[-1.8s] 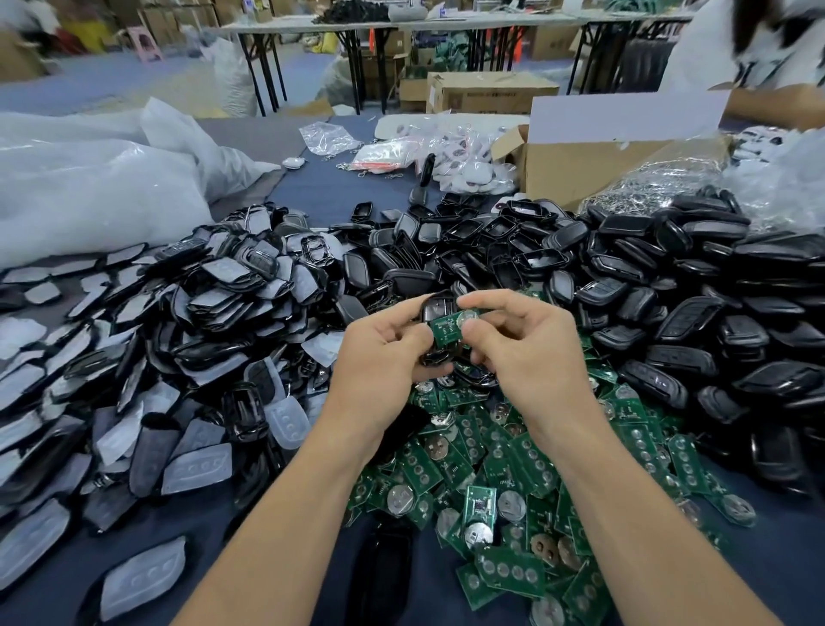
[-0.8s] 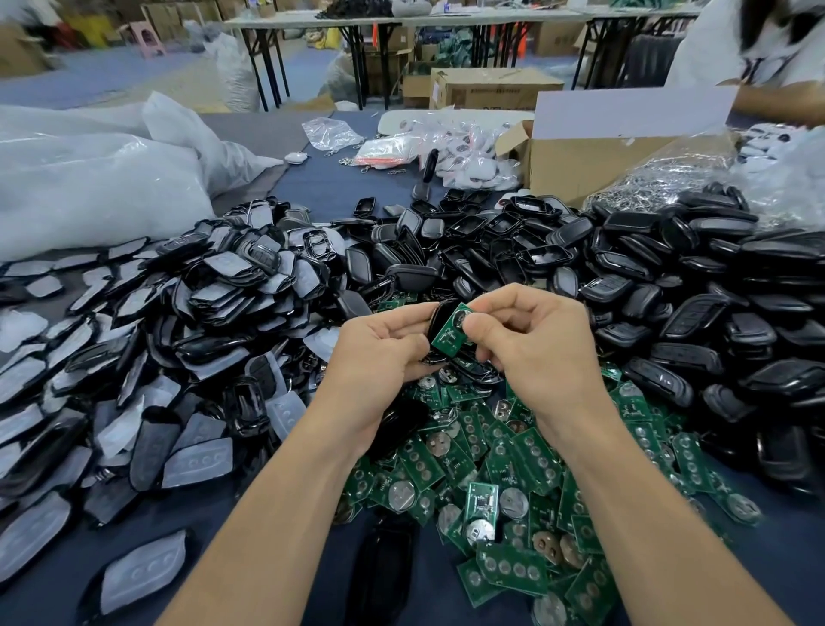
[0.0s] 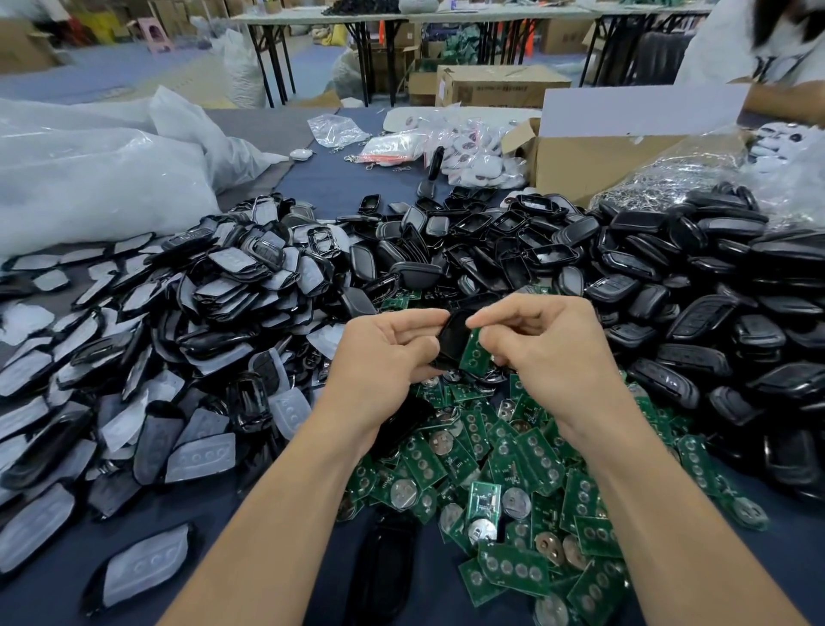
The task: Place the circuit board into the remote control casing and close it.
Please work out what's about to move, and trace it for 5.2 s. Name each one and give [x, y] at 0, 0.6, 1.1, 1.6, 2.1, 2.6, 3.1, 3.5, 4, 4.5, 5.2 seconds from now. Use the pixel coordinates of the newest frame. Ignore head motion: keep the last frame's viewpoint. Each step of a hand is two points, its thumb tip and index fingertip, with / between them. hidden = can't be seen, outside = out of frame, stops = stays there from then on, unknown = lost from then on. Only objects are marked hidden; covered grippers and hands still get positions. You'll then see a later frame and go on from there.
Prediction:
black remote casing shell: [454, 336] [454, 333] [448, 332] [459, 332] [254, 281] [225, 297] [242, 296] [395, 362] [391, 354] [395, 350] [400, 345]
green circuit board: [477, 351] [463, 339] [453, 343] [459, 336] [246, 275] [214, 292] [231, 290] [392, 363] [392, 347] stops
black remote cover with gray button pad: hidden hidden hidden hidden hidden hidden [363, 302] [457, 309] [432, 320] [436, 315] [454, 315]
left hand: [432, 346]/[449, 318] [440, 346]/[454, 314] [453, 362]/[445, 316] [461, 357]/[480, 325] [273, 282]/[248, 284] [242, 293]/[191, 287] [257, 292]/[210, 280] [400, 354]/[424, 320] [413, 314]/[407, 340] [436, 318]/[440, 281] [382, 315]/[416, 283]
right hand: [479, 334]/[467, 319] [464, 320]/[466, 307] [456, 332]/[458, 313] [460, 334]/[457, 325] [389, 334]/[370, 327] [319, 274]/[337, 278] [371, 307]/[359, 273] [456, 326]/[460, 302] [459, 332]/[436, 316] [458, 296]/[430, 325] [454, 318]/[443, 313]

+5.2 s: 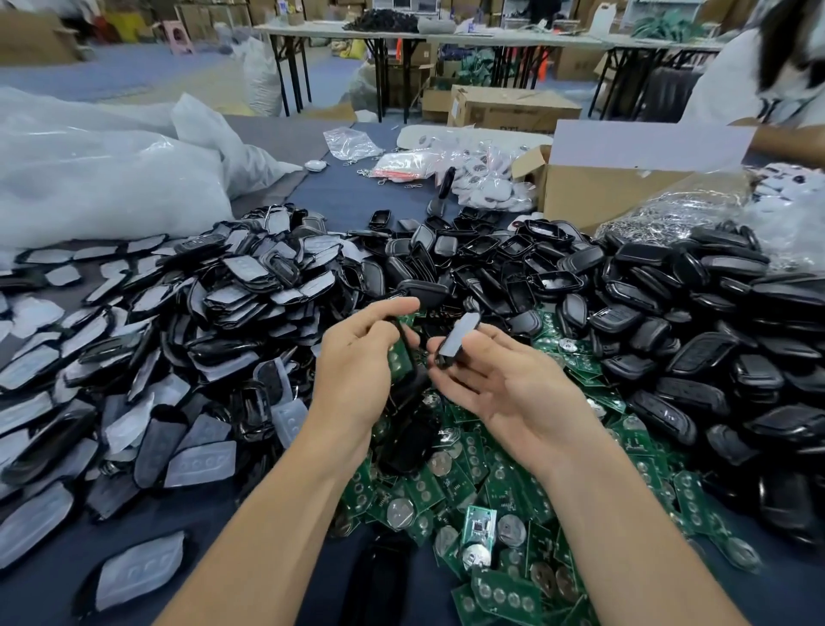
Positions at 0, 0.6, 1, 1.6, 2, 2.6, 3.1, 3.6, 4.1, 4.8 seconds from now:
black remote casing shell: [404, 363] [418, 349] [430, 346] [434, 342] [435, 347] [442, 358] [445, 360] [447, 357] [439, 356] [415, 348]
black remote cover with gray button pad: [458, 337] [429, 346] [437, 345] [439, 339] [441, 344] [438, 354] [440, 357] [442, 354] [439, 352] [416, 344]
left hand: [387, 332]/[423, 304] [424, 344]/[426, 313] [431, 365]/[436, 317] [429, 358]/[433, 315] [436, 359]/[441, 317] [421, 338]/[426, 323] [425, 341]/[433, 327] [425, 341]/[433, 329] [432, 340]/[437, 321] [404, 310]/[439, 327]
right hand: [458, 340]/[448, 334] [426, 370]/[427, 341] [433, 367]/[438, 337] [434, 369]/[435, 339] [429, 383]/[439, 348] [428, 370]/[430, 330] [436, 378]/[432, 333] [437, 378]/[431, 332] [441, 351]/[437, 332] [422, 355]/[412, 344]

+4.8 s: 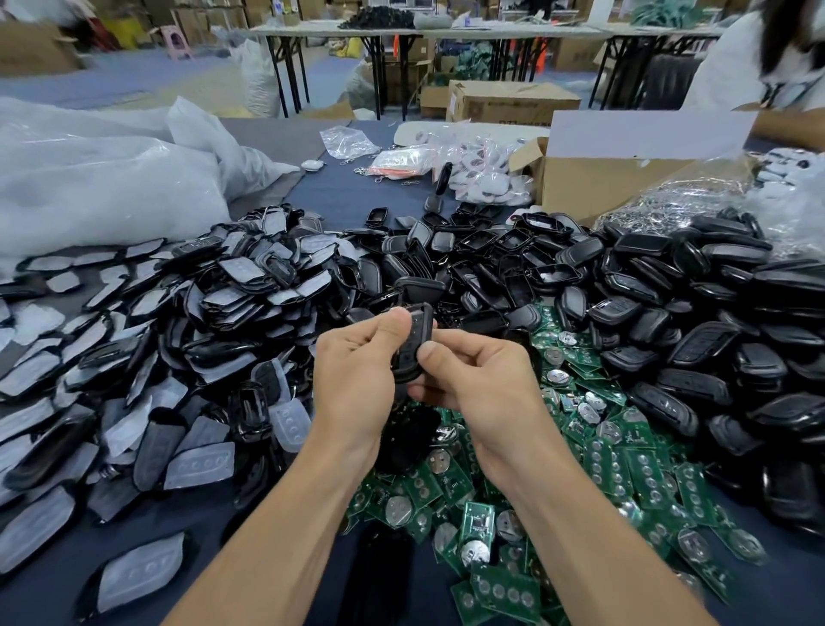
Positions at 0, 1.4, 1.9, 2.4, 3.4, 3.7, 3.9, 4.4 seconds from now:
black remote casing shell: hidden [481, 345] [475, 327] [428, 316] [434, 333] [440, 338] stops
green circuit board: hidden hidden hidden hidden [464, 324] [449, 330] [449, 333] [449, 337]
left hand: [400, 307]/[434, 323] [460, 381]/[452, 318] [427, 342]/[419, 285] [427, 328]/[420, 285] [435, 354]/[432, 289] [438, 364]/[450, 309] [441, 367]/[451, 311] [443, 368]/[450, 313]
right hand: [419, 352]/[408, 340] [498, 359]/[476, 347] [494, 327]/[494, 328] [471, 345]/[465, 352] [465, 338]/[462, 322] [456, 340]/[465, 329] [458, 338]/[466, 336] [459, 341]/[465, 342]

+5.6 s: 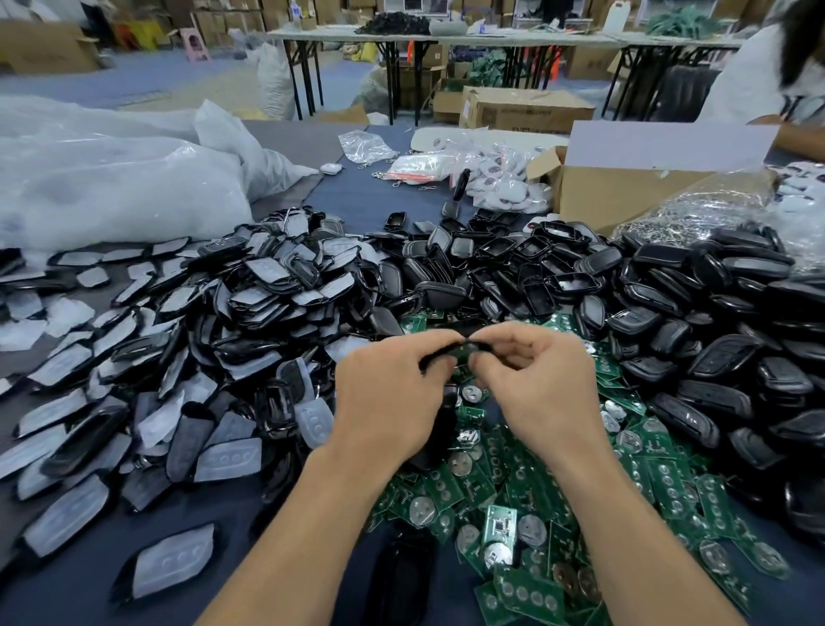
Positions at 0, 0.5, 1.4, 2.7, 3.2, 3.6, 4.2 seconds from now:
black remote casing shell: [455, 348] [273, 289] [400, 318] [399, 314] [414, 333] [401, 327] [403, 329]
green circuit board: [458, 352] [271, 286] [402, 315] [399, 314] [413, 334] [400, 325] [402, 327]
black remote cover with gray button pad: hidden hidden [477, 339] [472, 327] [466, 324] [462, 317] [469, 328]
left hand: [451, 347]/[468, 316] [278, 295]/[267, 297] [407, 324]/[416, 292] [437, 325]/[438, 315] [462, 331]/[460, 328] [447, 332]/[440, 334] [448, 332]/[448, 317]
right hand: [473, 355]/[468, 344] [369, 289]/[370, 296] [481, 329]/[487, 334] [460, 343]/[459, 330] [476, 321]/[461, 333] [478, 336]/[474, 324] [481, 338]/[483, 323]

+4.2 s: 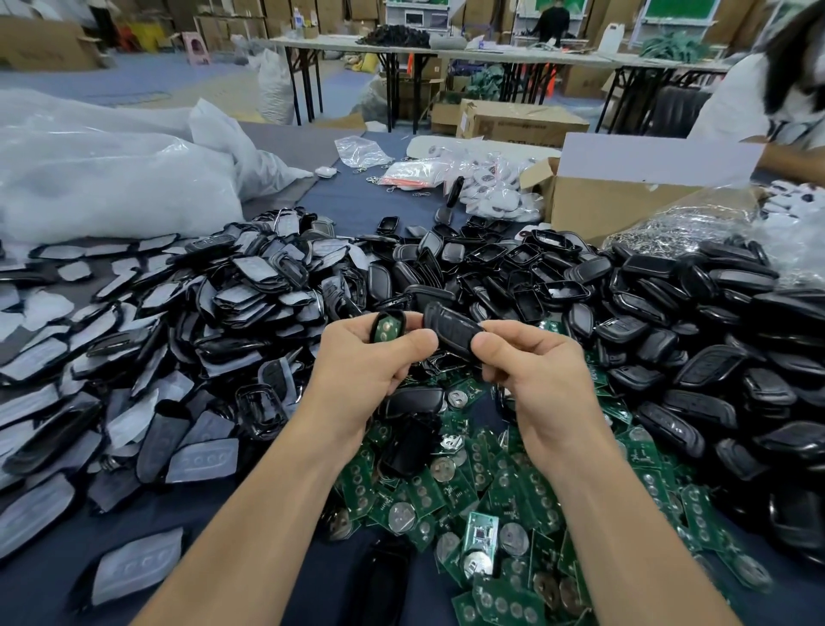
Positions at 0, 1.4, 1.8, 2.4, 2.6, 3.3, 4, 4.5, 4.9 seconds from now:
black remote casing shell: [388, 330] [403, 339] [402, 340] [406, 338] [408, 339] [420, 339] [444, 351] stops
green circuit board: [387, 329] [401, 338] [399, 340] [405, 335] [408, 338] [419, 334] hidden hidden hidden
black remote cover with gray button pad: [455, 332] [463, 337] [442, 344] [454, 342] [454, 342] [439, 340] [452, 351] [446, 351] [445, 351]
left hand: [434, 335]/[434, 320] [394, 322]/[426, 336] [394, 324]/[427, 312] [406, 331]/[425, 309] [413, 332]/[433, 315] [430, 338]/[422, 316] [440, 366]/[443, 326] [430, 361]/[433, 334] [441, 370]/[440, 324]
right hand: [468, 342]/[469, 326] [471, 332]/[450, 331] [446, 334]/[427, 331] [460, 329]/[442, 330] [459, 331]/[440, 332] [419, 353]/[433, 332] [434, 370]/[439, 331] [437, 367]/[429, 325] [452, 346]/[445, 325]

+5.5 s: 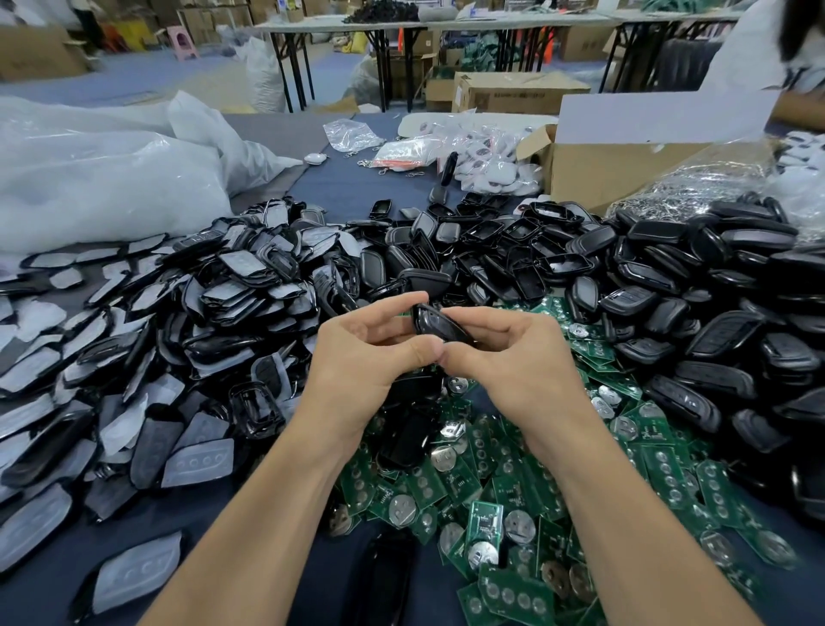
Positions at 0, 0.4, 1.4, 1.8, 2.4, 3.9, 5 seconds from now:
black remote casing shell: [442, 330] [428, 328] [425, 327] [406, 316] [365, 338] [379, 324] [380, 331]
green circuit board: hidden [415, 315] hidden hidden [367, 334] [377, 326] [379, 329]
black remote cover with gray button pad: [446, 327] [453, 320] [430, 347] [427, 348] [450, 345] [439, 339] [428, 338]
left hand: [453, 347]/[430, 295] [428, 319]/[426, 288] [444, 322]/[433, 280] [421, 314]/[409, 274] [384, 307]/[406, 289] [422, 324]/[415, 295] [379, 318]/[409, 296]
right hand: [433, 354]/[439, 311] [460, 319]/[437, 320] [428, 360]/[416, 341] [424, 358]/[403, 343] [436, 361]/[429, 335] [452, 345]/[451, 335] [428, 351]/[415, 328]

